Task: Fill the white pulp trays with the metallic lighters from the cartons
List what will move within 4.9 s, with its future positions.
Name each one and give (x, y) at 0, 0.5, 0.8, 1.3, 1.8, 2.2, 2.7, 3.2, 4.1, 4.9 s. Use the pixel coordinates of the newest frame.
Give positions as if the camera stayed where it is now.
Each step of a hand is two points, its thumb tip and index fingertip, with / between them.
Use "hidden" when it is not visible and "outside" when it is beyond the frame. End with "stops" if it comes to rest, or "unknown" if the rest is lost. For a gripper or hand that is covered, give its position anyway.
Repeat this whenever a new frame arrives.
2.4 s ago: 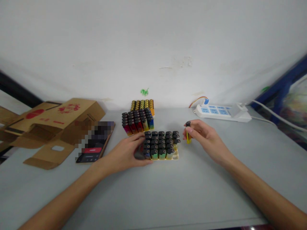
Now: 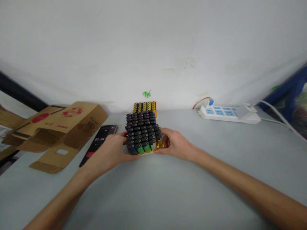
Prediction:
white tray for green-gold lighters: (145, 140) (166, 145) (166, 139) stops
white tray for pink-gold lighters: (141, 121) (162, 123) (164, 119) (166, 118) stops
left hand: (139, 154)/(132, 152) (156, 159)/(144, 161) (158, 152)/(145, 152) (159, 150)/(145, 149) (159, 150)/(144, 149) (159, 150)/(146, 150) (152, 143)/(148, 149) (141, 123)/(143, 140) (144, 130)/(135, 143) (159, 155)/(154, 127)
right hand: (155, 153)/(155, 140) (173, 158)/(172, 142) (174, 152)/(176, 141) (173, 151)/(174, 136) (173, 150)/(176, 137) (172, 150)/(175, 133) (176, 144)/(181, 119) (186, 129)/(181, 120) (193, 124)/(189, 124) (175, 143)/(177, 124)

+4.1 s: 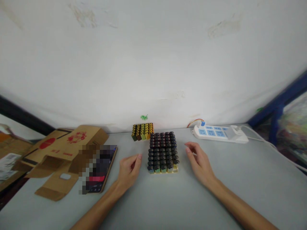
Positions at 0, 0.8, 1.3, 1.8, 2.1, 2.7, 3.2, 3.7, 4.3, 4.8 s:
white tray for green-gold lighters: (163, 160) (164, 161) (165, 172) (167, 179) (165, 177) (168, 174) stops
left hand: (142, 154)/(134, 168) (156, 177)/(151, 149) (157, 185)/(155, 154) (155, 161)/(154, 173) (153, 157)/(154, 165) (170, 193)/(165, 156) stops
right hand: (186, 148)/(184, 146) (170, 168)/(171, 149) (168, 179)/(168, 156) (171, 165)/(172, 173) (173, 165)/(170, 155) (173, 170)/(168, 157) (177, 167)/(170, 156) (171, 173)/(164, 156) (171, 176)/(165, 158) (175, 170)/(169, 159)

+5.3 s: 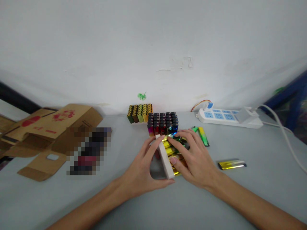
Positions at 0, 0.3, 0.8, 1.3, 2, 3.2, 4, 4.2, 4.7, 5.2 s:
white tray for green-gold lighters: (166, 157) (165, 156) (165, 156) (165, 156) (165, 156) (165, 157) (165, 158) (164, 158) (163, 157) (159, 157)
bunch of green-gold lighters: (179, 150) (179, 150) (180, 151) (181, 151) (187, 149) (191, 149) (194, 150) (194, 150) (197, 150) (198, 150)
left hand: (170, 179)/(163, 137) (170, 179)/(163, 137) (170, 179)/(163, 137) (170, 180)/(164, 137) (169, 180)/(164, 138) (170, 181)/(165, 137) (170, 181)/(166, 137) (168, 180)/(165, 137) (165, 179)/(164, 137) (160, 180)/(163, 138)
right hand: (170, 157)/(167, 139) (170, 157)/(168, 139) (176, 152)/(169, 140) (177, 153)/(167, 142) (176, 154)/(169, 141) (175, 154)/(166, 145) (172, 157)/(164, 147) (170, 159)/(163, 149) (169, 160)/(163, 149) (168, 162)/(162, 150)

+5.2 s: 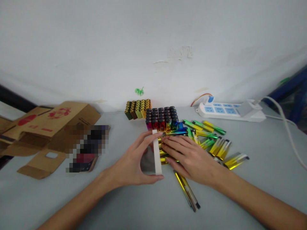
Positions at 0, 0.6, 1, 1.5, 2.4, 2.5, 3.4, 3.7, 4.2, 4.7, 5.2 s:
white tray for green-gold lighters: (156, 153) (155, 153) (149, 154) (137, 144) (132, 130) stops
white tray for pink-gold lighters: (162, 119) (162, 119) (162, 119) (162, 119) (162, 119) (162, 119) (162, 119) (162, 119) (164, 119) (165, 120) (165, 129)
bunch of green-gold lighters: (198, 145) (198, 144) (199, 144) (198, 144) (201, 145) (202, 146) (204, 143) (206, 141) (209, 141) (213, 141) (224, 138)
left hand: (160, 176)/(161, 134) (157, 177)/(160, 136) (150, 178)/(156, 140) (137, 152)/(135, 139) (135, 140)/(128, 127) (137, 139)/(131, 130) (153, 134)/(145, 106) (160, 132)/(161, 105) (175, 128)/(175, 112) (175, 129)/(175, 115) (176, 140)/(179, 125)
right hand: (167, 158)/(161, 146) (166, 161)/(161, 153) (165, 163)/(161, 146) (169, 161)/(168, 147) (169, 169)/(162, 155) (164, 183)/(157, 160) (171, 168)/(162, 154) (175, 164)/(169, 152) (183, 160)/(176, 151) (179, 169)/(171, 153) (204, 158)/(194, 145)

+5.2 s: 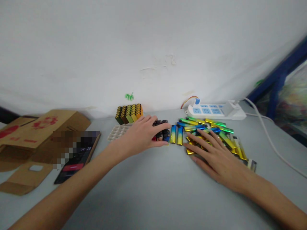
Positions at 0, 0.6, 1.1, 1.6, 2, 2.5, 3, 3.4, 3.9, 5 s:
white tray for pink-gold lighters: (156, 132) (154, 163) (150, 160) (150, 161) (148, 161) (153, 160) (153, 161) (152, 161) (150, 158) (142, 158)
left hand: (166, 143)/(169, 128) (160, 183)/(173, 164) (142, 185)/(133, 153) (161, 181)/(132, 152) (150, 179)/(137, 140) (153, 179)/(155, 138) (158, 183)/(149, 137) (152, 179)/(149, 137) (153, 176)/(154, 134) (151, 176)/(147, 142)
right hand: (194, 158)/(184, 146) (190, 152)/(181, 139) (177, 150)/(170, 140) (175, 147)/(167, 135) (146, 173)/(140, 143) (160, 154)/(158, 132) (163, 150)/(161, 131) (160, 151)/(159, 132) (164, 149)/(159, 134) (163, 146)/(160, 132)

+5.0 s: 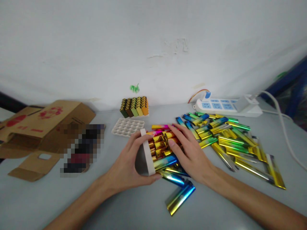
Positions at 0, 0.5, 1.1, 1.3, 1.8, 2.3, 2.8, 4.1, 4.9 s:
white tray for pink-gold lighters: (147, 152) (146, 151) (148, 151) (150, 150) (148, 149) (149, 148) (144, 149) (127, 149) (130, 129)
bunch of pink-gold lighters: (166, 150) (166, 149) (169, 147) (172, 146) (174, 146) stops
left hand: (156, 171)/(153, 136) (156, 167)/(153, 133) (159, 170)/(155, 134) (161, 170)/(156, 133) (159, 168)/(156, 132) (158, 165)/(157, 133) (152, 168)/(152, 134) (142, 172)/(124, 143) (129, 142)/(126, 132)
right hand: (170, 141)/(167, 126) (170, 142)/(166, 128) (162, 154)/(162, 133) (161, 156)/(155, 138) (166, 150)/(158, 139) (158, 156)/(152, 139) (162, 155)/(156, 142) (157, 163)/(155, 143) (168, 158)/(164, 151)

